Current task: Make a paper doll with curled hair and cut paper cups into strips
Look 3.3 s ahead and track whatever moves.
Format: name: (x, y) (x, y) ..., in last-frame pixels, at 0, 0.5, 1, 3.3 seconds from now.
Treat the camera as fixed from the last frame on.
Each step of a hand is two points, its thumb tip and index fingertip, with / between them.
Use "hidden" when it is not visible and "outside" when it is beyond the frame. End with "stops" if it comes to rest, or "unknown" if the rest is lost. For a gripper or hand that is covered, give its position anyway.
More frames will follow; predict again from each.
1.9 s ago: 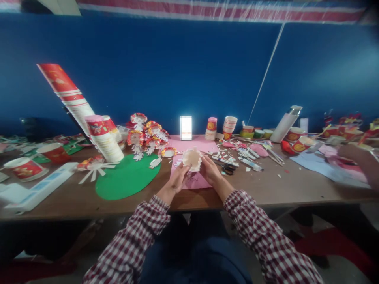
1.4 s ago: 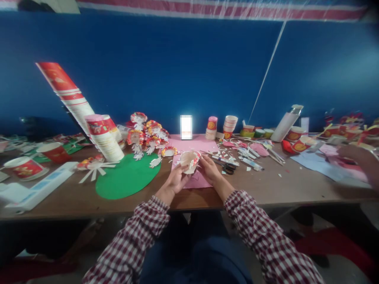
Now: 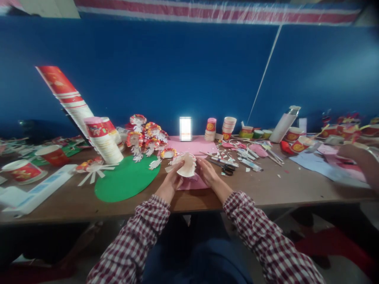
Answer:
right hand: (197, 161)/(194, 159) (193, 167)/(190, 157) (192, 173)/(188, 158) (194, 162)/(192, 161)

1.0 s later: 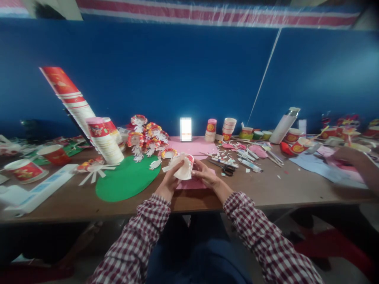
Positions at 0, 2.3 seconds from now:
right hand: (192, 173)/(188, 159) (195, 162)/(193, 161)

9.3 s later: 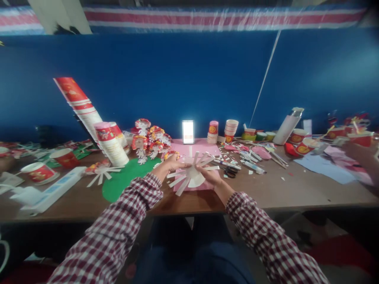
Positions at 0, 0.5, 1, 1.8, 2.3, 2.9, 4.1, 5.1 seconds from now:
paper cup cut into strips: (193, 170) (196, 165) (192, 162) (192, 158) (190, 162) (195, 161) (195, 171) (195, 174)
left hand: (189, 164)/(182, 155) (177, 157)/(173, 153) (181, 164)/(181, 163) (187, 167)/(185, 163) (180, 162)/(178, 150) (191, 155)/(194, 155) (192, 178)/(201, 173) (193, 184)/(201, 181)
right hand: (195, 166)/(193, 168) (200, 161)/(199, 162) (202, 162)/(195, 160) (201, 160)/(199, 160) unknown

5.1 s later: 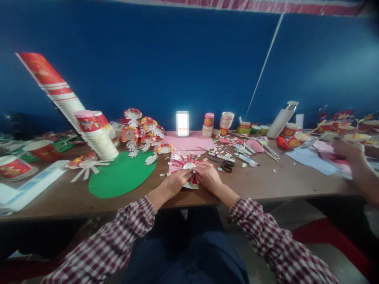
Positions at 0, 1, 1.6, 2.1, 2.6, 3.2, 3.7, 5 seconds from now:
left hand: (187, 178)/(196, 174) (191, 181)/(194, 180) (188, 180)/(193, 178) (187, 186)/(193, 178) (188, 186)/(194, 179) (187, 187)/(191, 180) (188, 187)/(190, 183) (188, 187)/(190, 183)

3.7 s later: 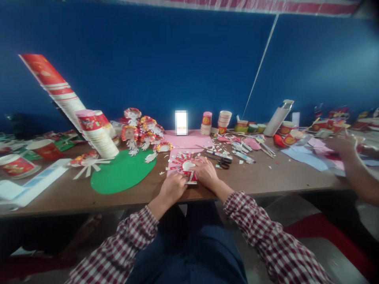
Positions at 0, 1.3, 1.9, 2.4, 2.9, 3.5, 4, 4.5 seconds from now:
paper cup cut into strips: (188, 166) (188, 167) (188, 166) (188, 166) (179, 144) (179, 143) (179, 147) (176, 146)
left hand: (187, 183)/(189, 180) (186, 183)/(188, 180) (186, 183)/(188, 181) (186, 184)/(189, 177) (169, 148)/(169, 150) (182, 153)/(177, 149) (186, 155)/(182, 153) (173, 147)/(172, 149)
right hand: (194, 170)/(189, 171) (192, 171)/(187, 170) (191, 171)/(186, 172) (193, 170)/(189, 169) (202, 161)/(197, 154) (198, 141)/(193, 142) (190, 153)/(191, 144) (190, 150)/(191, 145)

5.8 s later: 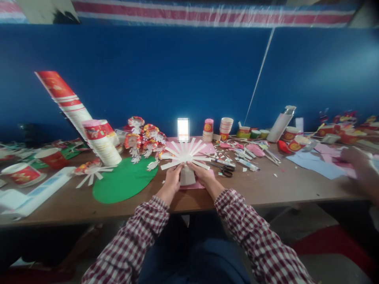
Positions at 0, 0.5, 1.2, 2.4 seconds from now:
left hand: (186, 163)/(186, 164) (185, 161)/(184, 160) (183, 159)/(182, 160) (179, 157)/(185, 158)
right hand: (187, 161)/(188, 162) (185, 162)/(184, 163) (182, 167)/(183, 171) (182, 171)/(182, 171)

